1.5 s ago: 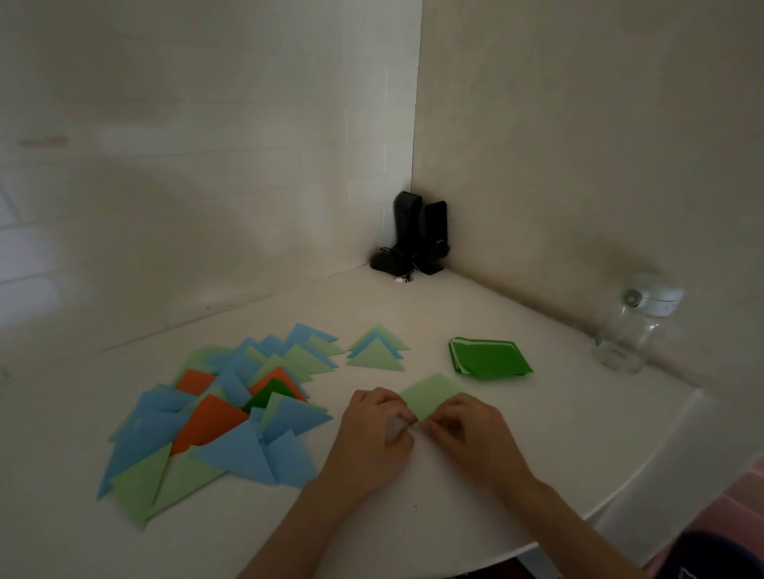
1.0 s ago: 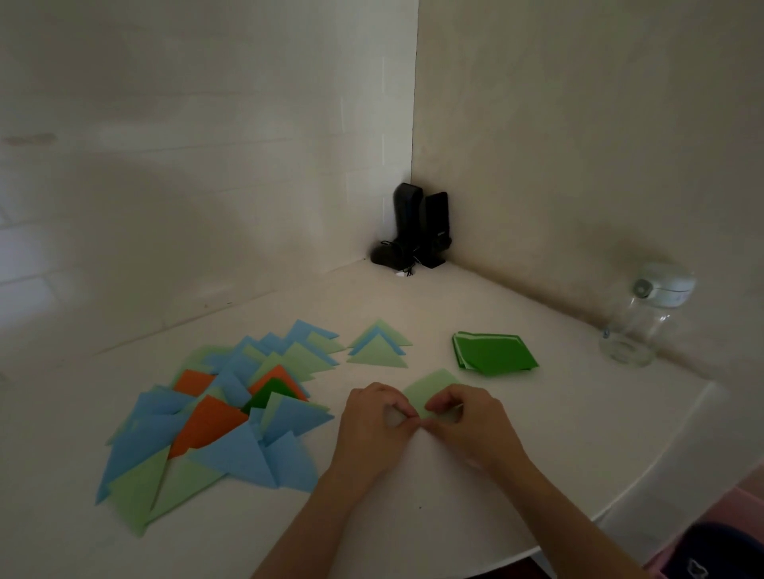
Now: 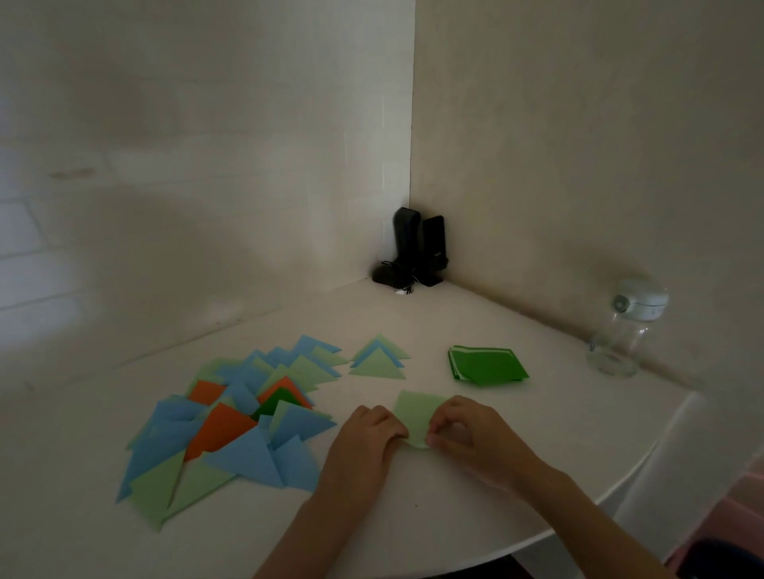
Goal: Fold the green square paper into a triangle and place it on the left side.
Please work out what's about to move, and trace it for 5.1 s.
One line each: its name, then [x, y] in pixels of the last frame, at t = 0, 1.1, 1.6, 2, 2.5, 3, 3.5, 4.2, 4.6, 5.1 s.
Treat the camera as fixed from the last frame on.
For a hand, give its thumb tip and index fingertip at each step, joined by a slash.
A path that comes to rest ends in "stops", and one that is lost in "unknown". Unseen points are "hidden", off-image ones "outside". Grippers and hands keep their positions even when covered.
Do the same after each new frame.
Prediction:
light green square paper: [417, 414] [411, 402] [412, 410] [422, 422] [408, 419] [405, 404] [405, 413] [418, 420] [403, 394] [384, 364]
left hand: [402, 430]/[409, 434] [405, 418]/[387, 422] [380, 424]/[391, 425] [439, 449]/[416, 442] [387, 429]/[398, 432] [409, 421]/[384, 430] [385, 418]/[378, 411] [407, 411]/[386, 390] [378, 393]/[377, 382] [361, 375]/[357, 364]
right hand: [426, 440]/[430, 436] [417, 427]/[440, 430] [434, 423]/[430, 410] [441, 438]/[425, 422] [418, 430]/[421, 421] [414, 414]/[433, 423] [421, 425]/[439, 419] [434, 430]/[440, 427] [453, 399]/[460, 394] [472, 379]/[475, 373]

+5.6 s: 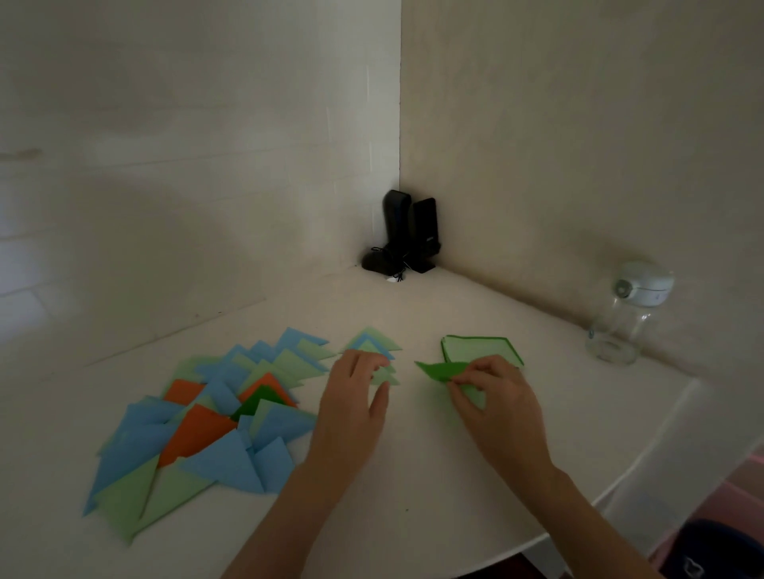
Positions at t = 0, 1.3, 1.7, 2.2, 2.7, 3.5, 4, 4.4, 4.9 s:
dark green square paper: [449, 372] [418, 412] [419, 414] [410, 418] [415, 417] [414, 421] [421, 432] [421, 433] [402, 429]
left hand: [383, 382]/[388, 363] [406, 439]/[397, 438] [384, 436]/[392, 429] [390, 434]/[400, 434] [402, 432]/[401, 426] [391, 427]/[385, 417] [407, 426]/[409, 426] [406, 455]/[412, 459] [384, 441]/[373, 440]
right hand: [452, 387]/[455, 382] [414, 438]/[426, 423] [421, 432]/[423, 428] [423, 433]/[425, 431] [421, 444]/[430, 440] [429, 442]/[438, 426] [442, 431]/[434, 418] [428, 445]/[430, 431] [416, 427]/[427, 430]

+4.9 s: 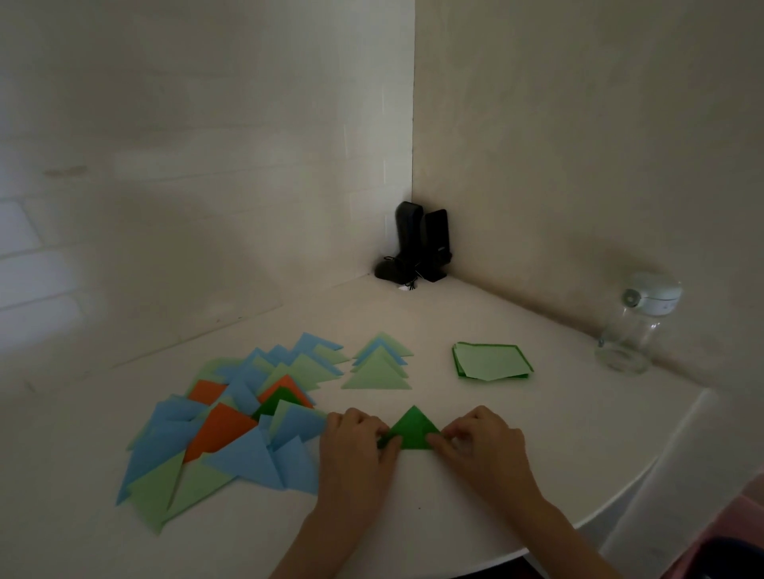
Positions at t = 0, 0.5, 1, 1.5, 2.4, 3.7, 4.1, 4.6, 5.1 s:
dark green square paper: [414, 431] [413, 432] [413, 435] [416, 434] [377, 384] stops
light green square paper: [492, 362] [492, 362] [492, 362] [492, 362] [485, 354] [435, 424] [431, 429] [425, 440] [427, 439]
left hand: [397, 443]/[387, 442] [407, 427]/[386, 428] [368, 438]/[373, 432] [412, 429]/[400, 407] [363, 390]/[357, 381] [422, 445]/[412, 449] [416, 449]/[411, 446] [387, 471]/[413, 437] [409, 453]/[411, 458]
right hand: [428, 429]/[438, 433] [424, 431]/[443, 430] [446, 438]/[451, 435] [447, 436]/[451, 438] [480, 369]/[484, 367] [427, 449]/[445, 455] [432, 450]/[440, 435] [433, 449]/[435, 445] [434, 475]/[441, 461]

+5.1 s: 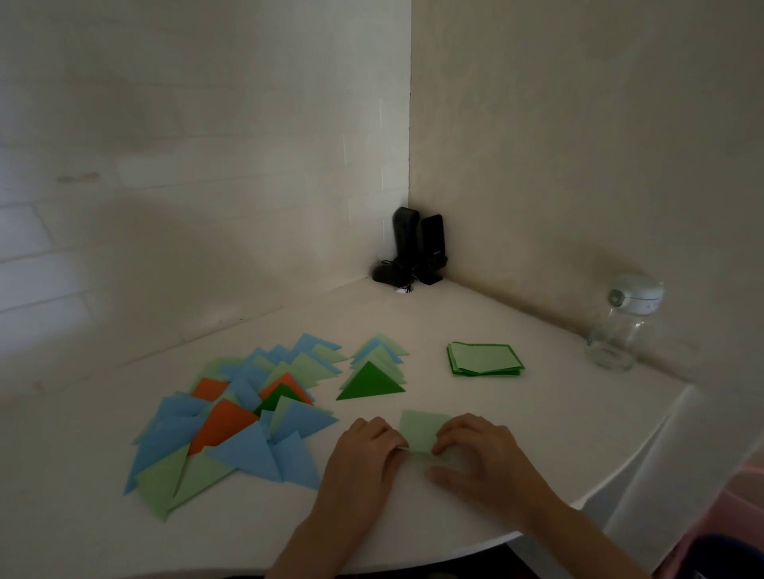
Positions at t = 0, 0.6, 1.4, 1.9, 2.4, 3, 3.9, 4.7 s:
light green square paper: [421, 431] [418, 426] [425, 430] [430, 441] [407, 439] [406, 438] [414, 437] [372, 390]
left hand: [404, 445]/[406, 450] [416, 439]/[395, 452] [393, 441]/[405, 443] [426, 464]/[423, 461] [389, 448]/[379, 452] [392, 447]/[378, 446] [404, 434]/[407, 416] [361, 391]/[354, 375]
right hand: [428, 465]/[435, 453] [423, 445]/[438, 454] [450, 448]/[433, 420] [446, 457]/[426, 430] [421, 434]/[427, 437] [417, 436]/[436, 431] [433, 435]/[438, 432] [468, 366]/[467, 363]

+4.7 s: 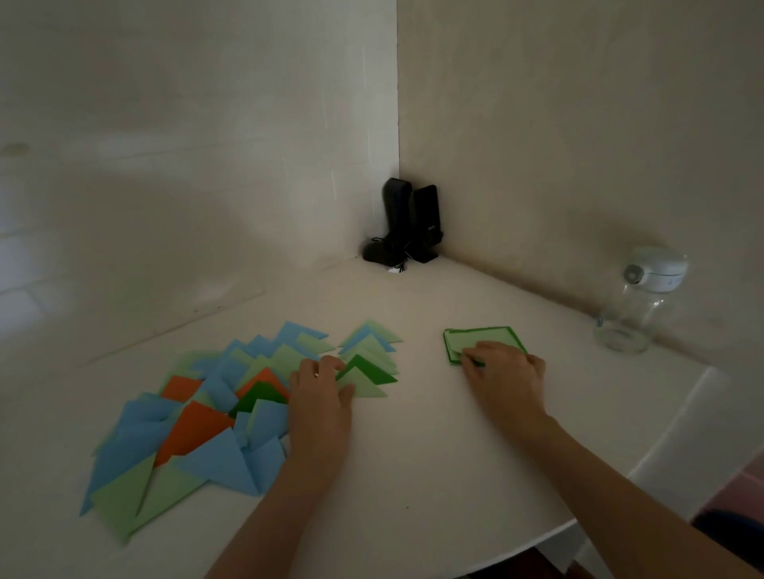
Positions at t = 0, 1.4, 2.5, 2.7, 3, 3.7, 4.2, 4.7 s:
light green square paper: [480, 341] [434, 420] [430, 422] [431, 421] [420, 425] [420, 419] [421, 419] [424, 425]
left hand: [349, 385]/[341, 368] [420, 444]/[410, 443] [401, 433]/[410, 428] [393, 447]/[412, 426] [394, 462]/[413, 425] [411, 432]/[409, 422] [417, 437]/[405, 413] [391, 439]/[397, 419]
right hand: [467, 353]/[466, 349] [432, 448]/[428, 442] [441, 449]/[436, 437] [430, 435]/[438, 436] [426, 428]/[434, 437] [428, 441]/[436, 445] [426, 438]/[445, 445] [445, 442]/[443, 411]

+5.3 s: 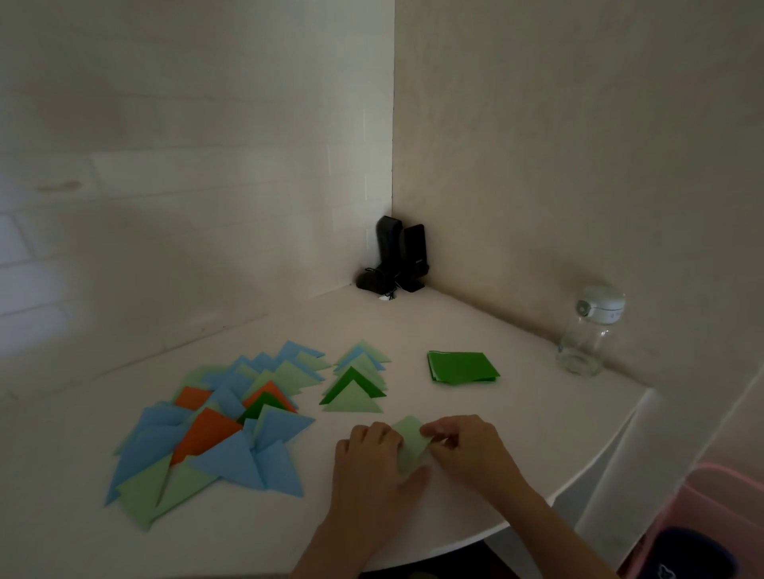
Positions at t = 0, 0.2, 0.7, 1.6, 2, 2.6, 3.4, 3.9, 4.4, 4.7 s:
light green square paper: [411, 441] [407, 437] [389, 442] [387, 444] [390, 443] [375, 424] [350, 400] stops
dark green square paper: [463, 367] [463, 367] [463, 367] [463, 367] [463, 367] [463, 367] [456, 361] [455, 363] [456, 365] [421, 410]
left hand: [428, 467]/[407, 453] [406, 465]/[403, 466] [373, 463]/[364, 464] [367, 442]/[354, 448] [368, 434]/[369, 437] [360, 418]/[361, 409] [335, 400]/[332, 389] [363, 429]/[368, 416] [381, 441]/[388, 431] [389, 448]/[391, 411]
right hand: [435, 440]/[421, 426] [426, 446]/[410, 434] [404, 441]/[411, 440] [406, 440]/[424, 435] [413, 440]/[422, 442] [415, 440]/[421, 435] [448, 376]/[448, 374] [446, 377]/[446, 377] [459, 381]/[466, 382] [420, 429]/[426, 428]

